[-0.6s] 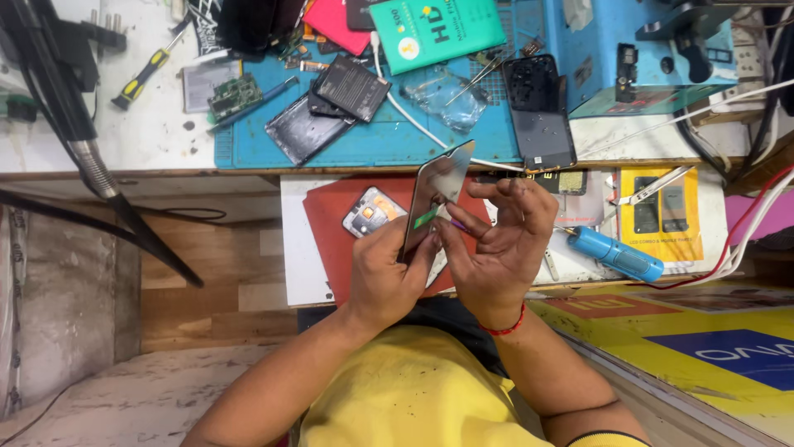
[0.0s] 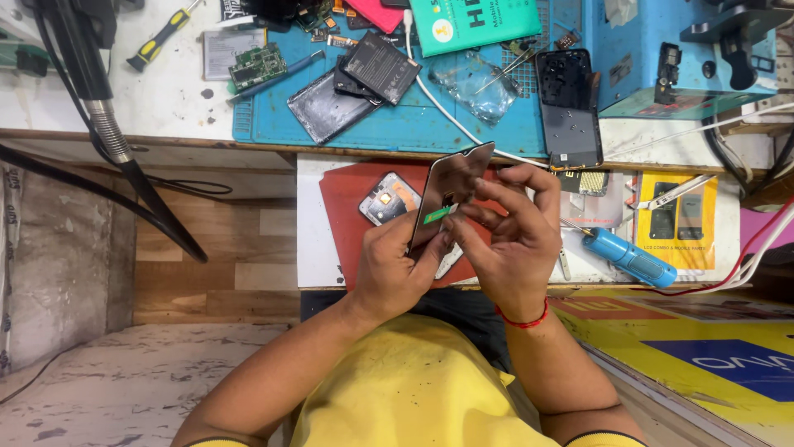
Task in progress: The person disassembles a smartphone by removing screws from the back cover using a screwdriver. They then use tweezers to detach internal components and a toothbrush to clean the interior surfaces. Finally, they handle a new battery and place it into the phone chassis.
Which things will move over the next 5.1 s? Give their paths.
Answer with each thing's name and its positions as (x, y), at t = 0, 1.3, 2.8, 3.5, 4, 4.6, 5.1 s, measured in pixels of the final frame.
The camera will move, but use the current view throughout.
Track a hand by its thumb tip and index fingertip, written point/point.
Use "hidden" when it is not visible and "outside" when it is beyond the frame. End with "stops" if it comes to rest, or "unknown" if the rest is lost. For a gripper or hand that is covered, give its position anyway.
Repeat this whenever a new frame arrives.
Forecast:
phone display panel with flex cable: (447, 199) (422, 216) (416, 215) (355, 248) (443, 271) (492, 231) (482, 248)
silver phone chassis: (393, 204) (393, 204) (393, 204) (393, 204) (393, 204) (400, 229) (388, 231)
small green sticker tab: (437, 215) hidden hidden (489, 197) (499, 201) stops
left hand: (445, 235)/(448, 217) (431, 222)/(438, 228) (416, 207)/(429, 216) (342, 247)/(354, 239) (422, 265)/(452, 233) (405, 237)/(360, 194) (385, 215)/(363, 196)
right hand: (452, 222)/(482, 184) (445, 227)/(453, 222) (434, 259)/(435, 252) (502, 202)/(517, 183) (505, 299)/(433, 272) (494, 284)/(531, 221) (488, 298)/(523, 234)

